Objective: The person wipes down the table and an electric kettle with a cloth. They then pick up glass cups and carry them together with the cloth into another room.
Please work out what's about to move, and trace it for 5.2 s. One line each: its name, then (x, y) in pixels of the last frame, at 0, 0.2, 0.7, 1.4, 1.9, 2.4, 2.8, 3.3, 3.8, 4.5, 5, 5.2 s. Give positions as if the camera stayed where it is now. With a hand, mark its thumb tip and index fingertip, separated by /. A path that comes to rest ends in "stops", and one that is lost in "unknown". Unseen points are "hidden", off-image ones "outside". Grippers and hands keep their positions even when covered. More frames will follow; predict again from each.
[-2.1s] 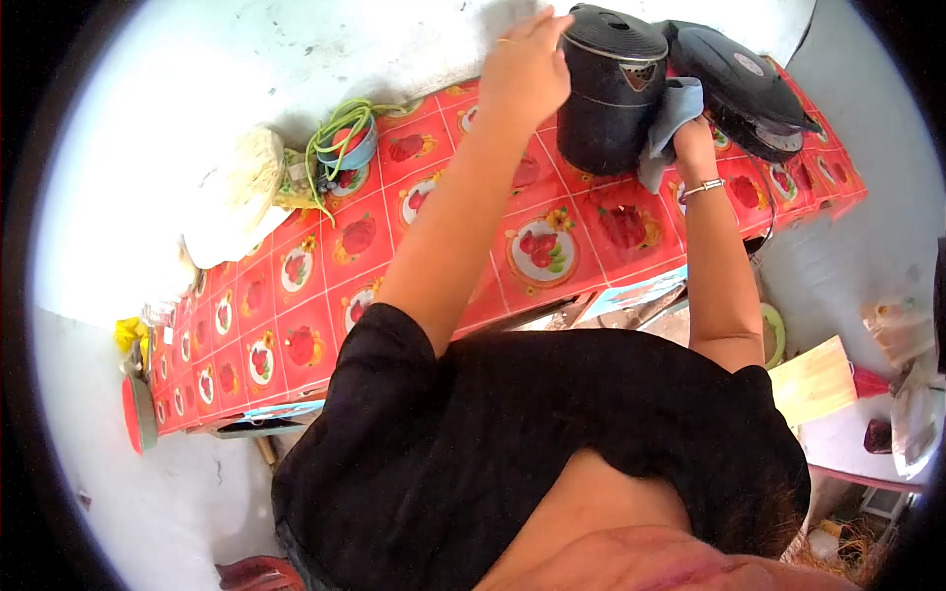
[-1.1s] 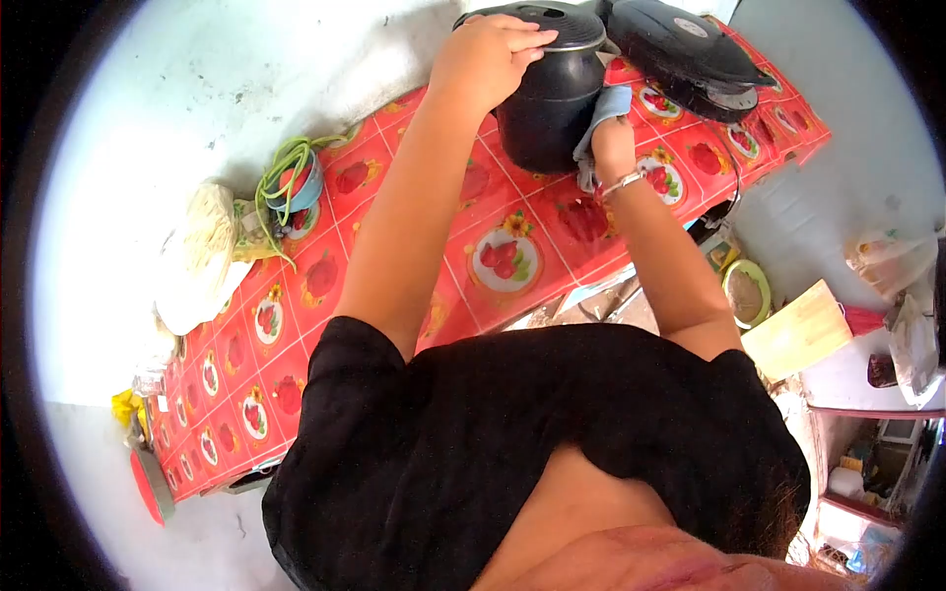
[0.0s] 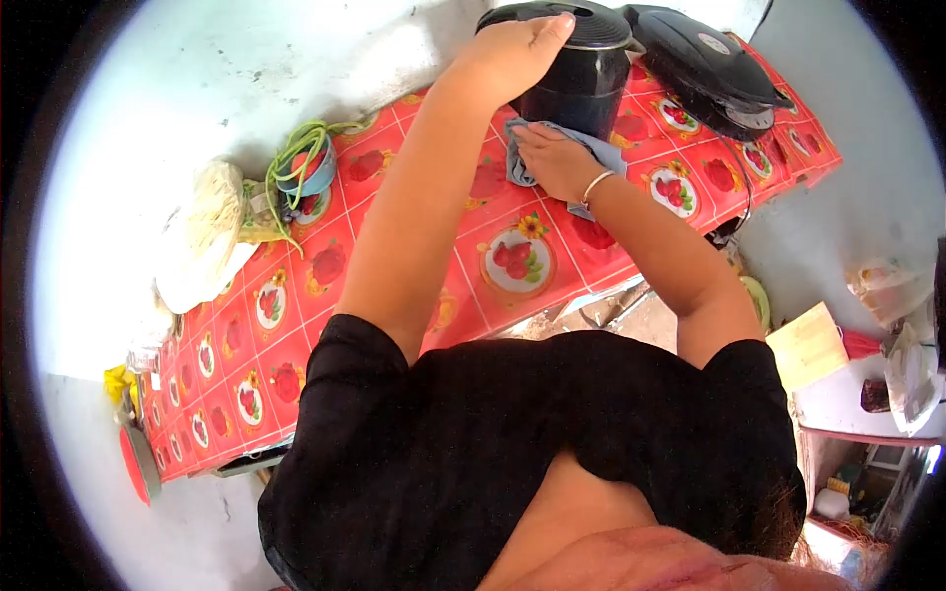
grey-blue cloth: (568, 154) (553, 160) (555, 195) (469, 78) (452, 105) (448, 195) (438, 224) (387, 191) (409, 206) (413, 203) stops
left hand: (567, 24)/(563, 23) (570, 42)/(566, 21) (560, 124)/(548, 52) (458, 247)/(433, 202) (461, 247)/(436, 199) (397, 231)/(370, 202) (404, 252)/(401, 214) (323, 226)/(323, 191) (417, 259)/(401, 222) unknown
right hand: (537, 162)/(522, 144) (539, 186)/(537, 181) (547, 161)/(534, 146) (471, 84)/(484, 83) (389, 116)/(399, 116) (399, 239)/(389, 232) (464, 204)/(451, 184) (441, 87)/(419, 74) (444, 178)/(430, 161) unknown

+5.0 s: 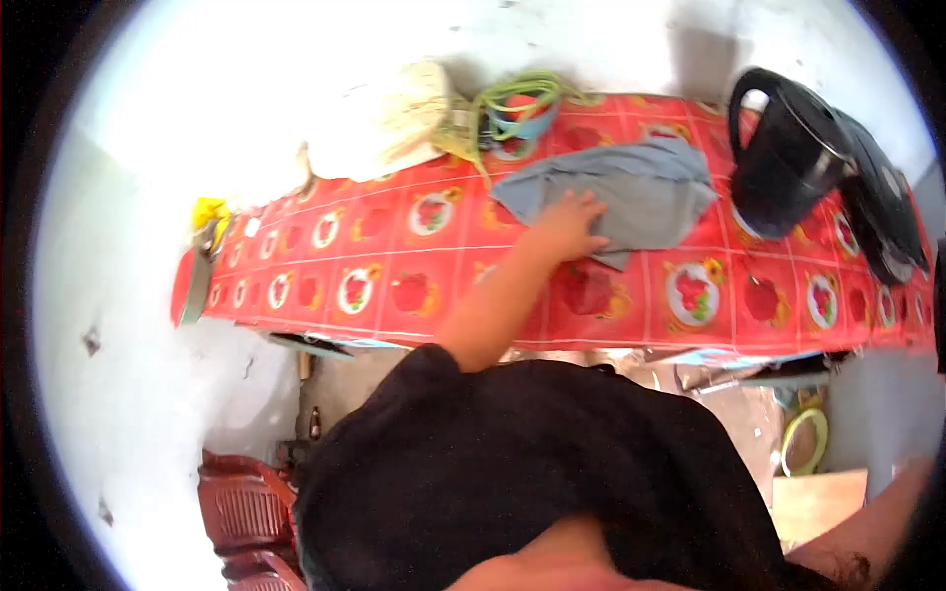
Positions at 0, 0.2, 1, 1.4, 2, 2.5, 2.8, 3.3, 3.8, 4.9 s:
grey-blue cloth: (624, 195) (626, 194) (622, 194) (621, 194) (619, 195) (601, 186) (580, 173) (566, 166) (562, 157) (585, 196)
left hand: (601, 246)/(601, 204) (600, 247)/(598, 203) (602, 247)/(599, 204) (600, 247)/(596, 204) (604, 251)/(600, 205) (605, 237)/(594, 195) (596, 227)/(578, 186) (580, 220)/(559, 181) (582, 215)/(561, 177) (571, 259)/(557, 219)

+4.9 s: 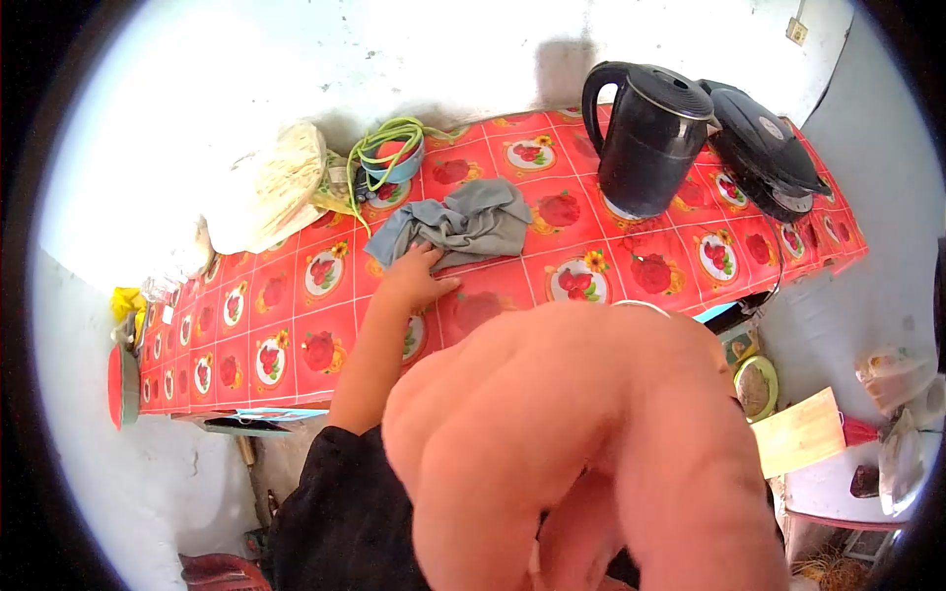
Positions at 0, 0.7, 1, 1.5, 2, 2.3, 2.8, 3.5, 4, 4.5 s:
grey-blue cloth: (458, 225) (458, 226) (459, 212) (474, 246) (579, 253) (625, 261) (561, 272) (295, 341) (280, 355) (335, 356)
left hand: (456, 286)/(437, 252) (456, 290)/(437, 254) (457, 273)/(463, 266) (497, 303)/(493, 286) (575, 315)/(588, 265) (628, 324)/(642, 274) (574, 327)/(571, 277) (314, 382)/(297, 346) (292, 388)/(279, 354) (339, 390)/(338, 348)
right hand: outside outside (431, 322)/(391, 306) (492, 263)/(483, 228) (628, 282)/(624, 246) (679, 278)/(673, 252) (565, 272)/(578, 232) (285, 351)/(290, 310) (271, 368)/(270, 331) (342, 370)/(338, 325)

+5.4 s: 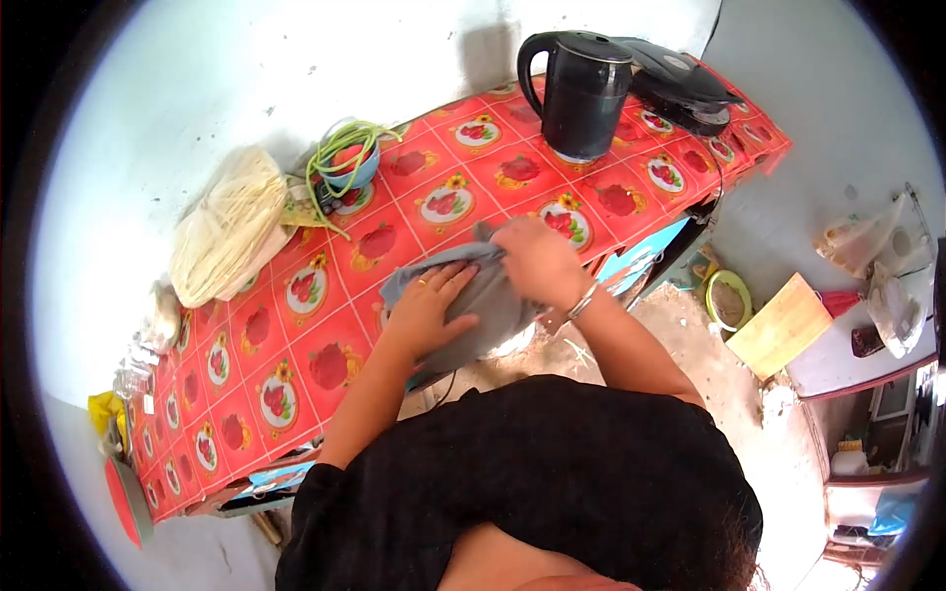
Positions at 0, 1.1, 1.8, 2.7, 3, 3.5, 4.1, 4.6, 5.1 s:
grey-blue cloth: (473, 300) (562, 238) (601, 207) (555, 245) (587, 215) (591, 204) (457, 262) (342, 349) (330, 375)
left hand: (473, 324)/(470, 274) (502, 290)/(503, 254) unknown
right hand: (510, 259)/(501, 245) (552, 268)/(557, 246) (626, 189)/(631, 174) (551, 224)/(568, 193) (595, 185)/(612, 162) (594, 181)/(614, 161) (409, 304)/(405, 263) unknown

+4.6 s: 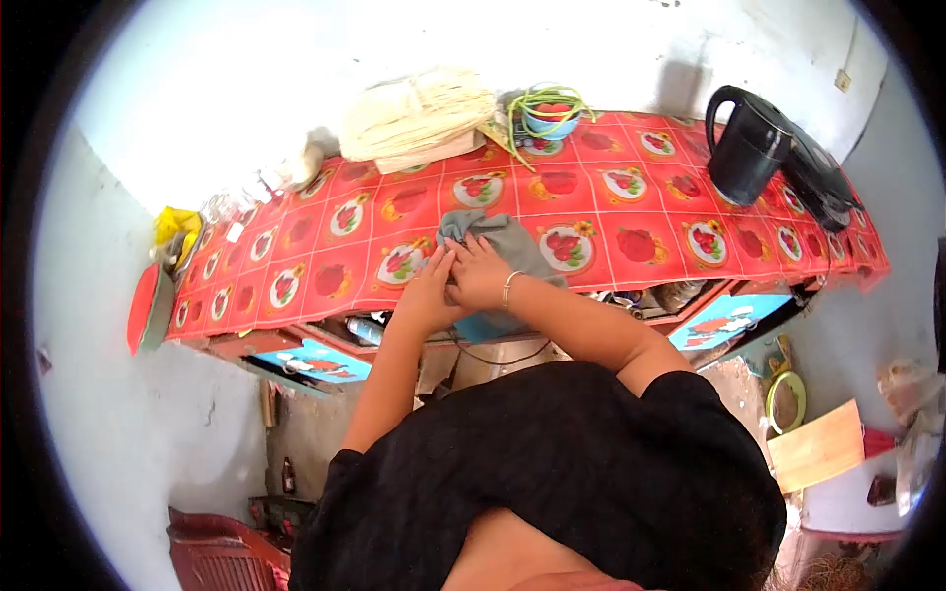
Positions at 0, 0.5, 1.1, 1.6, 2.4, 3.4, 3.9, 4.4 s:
grey-blue cloth: (500, 248) (479, 263) (481, 269) (483, 270) (482, 272) (465, 296) (374, 335) (358, 380)
black electric kettle: (748, 148) (748, 148) (749, 145) (705, 119) (629, 88) (623, 82) stops
left hand: (464, 309)/(448, 252) (451, 310)/(431, 266) (440, 279)/(426, 270) (449, 274)/(435, 268) (458, 289)/(433, 273) (441, 339)/(433, 311) (369, 418)/(365, 390) (328, 453)/(324, 434)

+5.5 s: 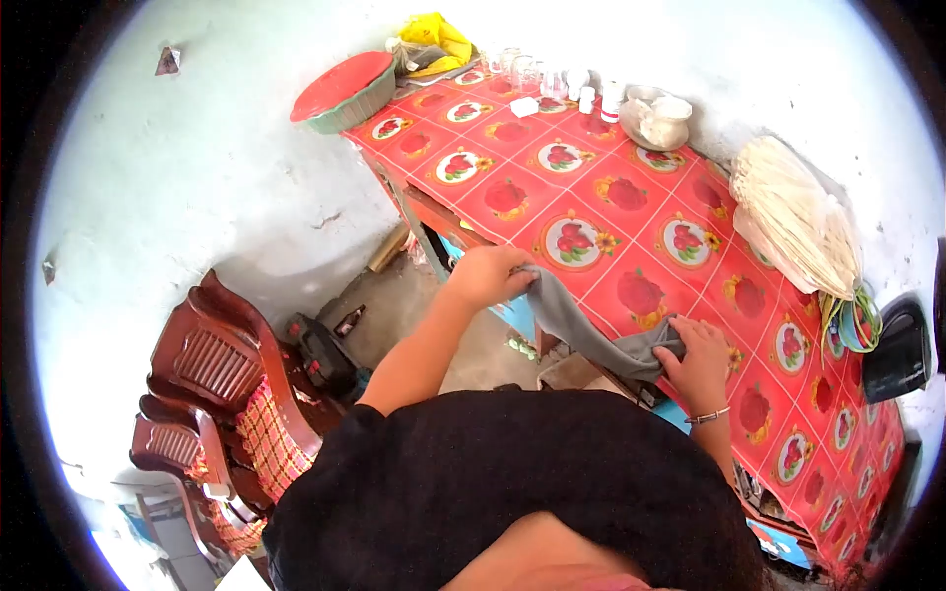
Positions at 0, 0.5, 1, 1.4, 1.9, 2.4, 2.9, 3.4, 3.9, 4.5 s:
grey-blue cloth: (599, 337) (602, 322) (618, 274) (695, 214) (685, 307) (696, 295) (669, 231) (666, 202) (646, 208) (534, 211)
left hand: (529, 277)/(528, 264) (588, 252)/(574, 241) (578, 186)/(573, 176) (616, 94)/(617, 89) (624, 280)/(653, 261) (644, 309)/(676, 276) (602, 241)/(625, 206) (590, 241)/(612, 208) (591, 243)/(614, 184) (533, 199)/(554, 181)
right hand: (659, 353)/(674, 323) (675, 349)/(684, 341) (731, 332)/(735, 333) (856, 296)/(864, 285) (738, 332)/(763, 321) (695, 279)/(730, 284) (665, 197)/(696, 185) (673, 164)/(688, 153) (644, 178)/(657, 159) (534, 217)/(548, 191)

